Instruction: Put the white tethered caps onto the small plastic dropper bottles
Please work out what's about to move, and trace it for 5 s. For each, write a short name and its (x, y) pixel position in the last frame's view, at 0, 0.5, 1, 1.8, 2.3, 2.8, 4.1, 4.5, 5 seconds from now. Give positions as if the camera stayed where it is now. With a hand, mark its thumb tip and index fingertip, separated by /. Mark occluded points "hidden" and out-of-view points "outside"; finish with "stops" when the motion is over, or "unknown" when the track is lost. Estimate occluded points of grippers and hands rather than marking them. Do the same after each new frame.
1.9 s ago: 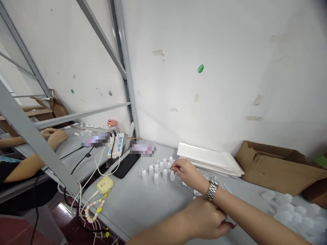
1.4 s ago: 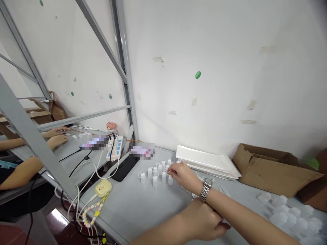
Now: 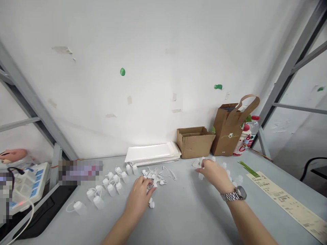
small translucent dropper bottle: (201, 174) (187, 176) (171, 183) (159, 189) (161, 183) (160, 185) (164, 183) (162, 182) (157, 193)
thin white cap tether with ring: hidden hidden (150, 174) (154, 178) (154, 180) (155, 182) (160, 192) (159, 193) (153, 182)
left hand: (154, 186)/(154, 186) (151, 185)/(153, 188) (148, 176)/(148, 178) (154, 178)/(154, 177) (153, 176)/(151, 180) (156, 179)/(153, 182) (160, 191)/(163, 176) (160, 186)/(162, 185) (155, 177)/(154, 179)
right hand: (200, 168)/(203, 169) (187, 178)/(186, 177) (177, 185)/(176, 185) (160, 192)/(160, 197) (161, 186)/(160, 188) (160, 187)/(155, 186) (166, 183)/(163, 187) (163, 184)/(161, 188) (156, 197)/(154, 198)

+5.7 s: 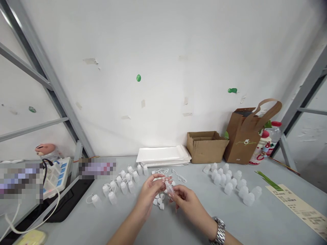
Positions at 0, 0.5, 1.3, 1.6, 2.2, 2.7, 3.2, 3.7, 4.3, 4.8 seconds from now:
thin white cap tether with ring: (166, 180) (167, 179) (170, 181) (173, 181) (171, 180) (166, 181) (162, 183) (164, 181) (172, 180) (177, 186)
left hand: (165, 178)/(164, 177) (166, 180)/(170, 178) (168, 184)/(174, 180) (169, 184)/(174, 177) (168, 186)/(174, 179) (165, 185)/(174, 179) (165, 185)/(173, 179) (170, 184)/(172, 180) (173, 187)/(176, 180) (169, 185)/(175, 180)
right hand: (168, 192)/(168, 194) (170, 194)/(170, 191) (171, 195)/(170, 196) (174, 193)/(172, 193) (170, 195)/(172, 199) (169, 195)/(171, 198) (169, 194)/(172, 197) (168, 193)/(173, 194) (167, 193)/(168, 192) (169, 195)/(174, 200)

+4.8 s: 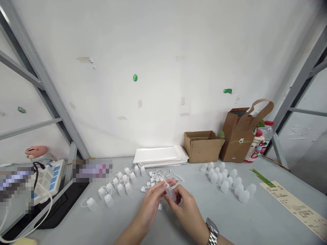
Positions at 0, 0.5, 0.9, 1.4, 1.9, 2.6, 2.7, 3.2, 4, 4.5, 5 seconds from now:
thin white cap tether with ring: (174, 186) (176, 187) (174, 189) (174, 187) (168, 185) (176, 185) (176, 184) (171, 180) (164, 179) (163, 172) (162, 177)
left hand: (166, 185)/(173, 181) (167, 187)/(174, 179) (165, 187)/(173, 180) (164, 187)/(170, 182) (166, 189)/(169, 186) (166, 187)/(171, 181) (166, 186)/(172, 182) (165, 186)/(171, 180) (165, 187)/(169, 184) (164, 183)/(170, 180) (166, 182)/(171, 177)
right hand: (167, 195)/(172, 200) (171, 194)/(172, 201) (167, 195)/(174, 200) (166, 196)/(173, 200) (165, 201)/(173, 204) (168, 194)/(173, 198) (169, 193)/(173, 199) (166, 193)/(175, 198) (167, 196)/(176, 200) (171, 188)/(166, 196) (166, 196)/(166, 197)

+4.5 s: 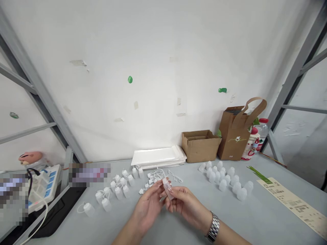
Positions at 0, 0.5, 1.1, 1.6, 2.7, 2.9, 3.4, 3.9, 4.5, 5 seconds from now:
thin white cap tether with ring: (161, 173) (160, 178) (165, 179) (169, 180) (167, 181) (164, 179) (159, 181) (158, 179) (161, 176) (166, 177)
right hand: (169, 189)/(164, 197) (164, 197)/(164, 198) (162, 198)/(165, 196) (163, 195)/(164, 197) (163, 196)/(167, 199) (162, 197)/(167, 199) (160, 202)/(167, 203) (163, 198)/(167, 198) (163, 197)/(162, 194) (164, 198)/(168, 200)

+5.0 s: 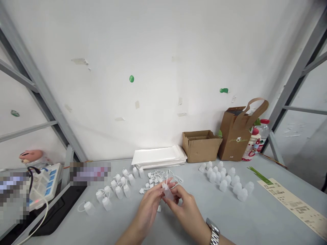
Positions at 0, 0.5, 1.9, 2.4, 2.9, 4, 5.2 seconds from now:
small translucent dropper bottle: (168, 193) (167, 192) (166, 190) (155, 186) (154, 181) (161, 189) (169, 196)
thin white cap tether with ring: (167, 176) (168, 176) (163, 177) (158, 177) (159, 177) (167, 184) hidden
small white nozzle cap: hidden hidden hidden hidden (162, 191) (178, 175) (174, 191)
left hand: (164, 189)/(171, 179) (164, 188)/(171, 182) (161, 183)/(170, 183) (155, 178)/(158, 175) (158, 178)/(155, 175) (170, 190)/(166, 182) (175, 199)/(170, 177)
right hand: (165, 197)/(168, 199) (162, 198)/(166, 197) (164, 197)/(166, 198) (173, 181)/(171, 182) (166, 194)/(160, 193) (179, 174)/(176, 173) (174, 191)/(174, 191)

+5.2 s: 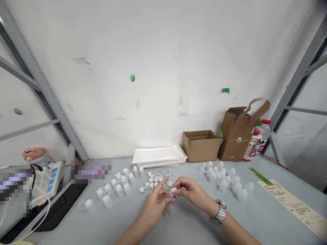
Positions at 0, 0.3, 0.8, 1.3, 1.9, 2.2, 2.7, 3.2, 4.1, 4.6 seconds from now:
small translucent dropper bottle: (169, 195) (172, 199) (168, 194) (165, 193) (164, 187) (164, 186) (164, 190) (165, 192) (165, 193) (161, 184)
thin white cap tether with ring: hidden hidden hidden hidden (172, 186) (173, 185) hidden hidden hidden (172, 178)
small white nozzle cap: (174, 191) (176, 194) (173, 188) (171, 187) (167, 182) (167, 182) (170, 184) (170, 186) (171, 190) (165, 180)
left hand: (175, 198)/(170, 176) (175, 199)/(176, 181) (174, 198)/(166, 176) (169, 194)/(164, 174) (167, 185)/(169, 177) (167, 185)/(169, 177) (166, 190)/(167, 176) (166, 194)/(167, 176) (165, 194)/(165, 175) (161, 185)/(165, 176)
right hand: (173, 190)/(174, 190) (178, 193)/(178, 193) (173, 188)/(171, 185) (172, 191)/(169, 184) (174, 183)/(176, 194) (174, 185)/(170, 185) (173, 185)/(169, 181) (172, 186)/(172, 189) (172, 186)/(175, 196) (179, 174)/(177, 179)

